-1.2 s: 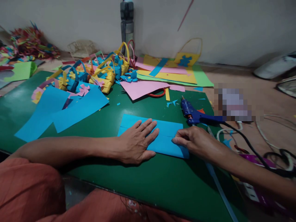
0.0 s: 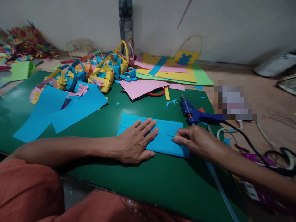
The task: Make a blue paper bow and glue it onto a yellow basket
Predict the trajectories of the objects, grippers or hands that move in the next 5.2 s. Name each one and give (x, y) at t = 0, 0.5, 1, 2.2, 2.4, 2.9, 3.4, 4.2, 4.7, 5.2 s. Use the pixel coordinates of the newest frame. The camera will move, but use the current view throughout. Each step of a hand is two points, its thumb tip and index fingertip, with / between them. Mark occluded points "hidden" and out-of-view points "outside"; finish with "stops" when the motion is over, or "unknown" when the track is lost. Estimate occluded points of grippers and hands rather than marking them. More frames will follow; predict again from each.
right hand: (172, 137)/(186, 144) (173, 135)/(187, 144) (174, 142)/(186, 149) (175, 141)/(185, 148) (188, 141)/(184, 141) (160, 164)/(151, 147) (198, 179)/(183, 156) (159, 136)/(155, 122) stops

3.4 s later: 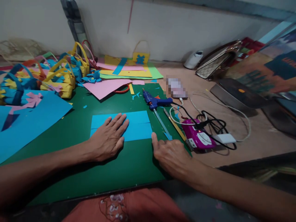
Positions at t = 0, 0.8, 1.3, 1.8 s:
left hand: (123, 137)/(129, 122) (124, 136)/(128, 120) (94, 131)/(95, 116) (123, 131)/(127, 118)
right hand: (163, 148)/(152, 135) (130, 125)/(126, 115) stops

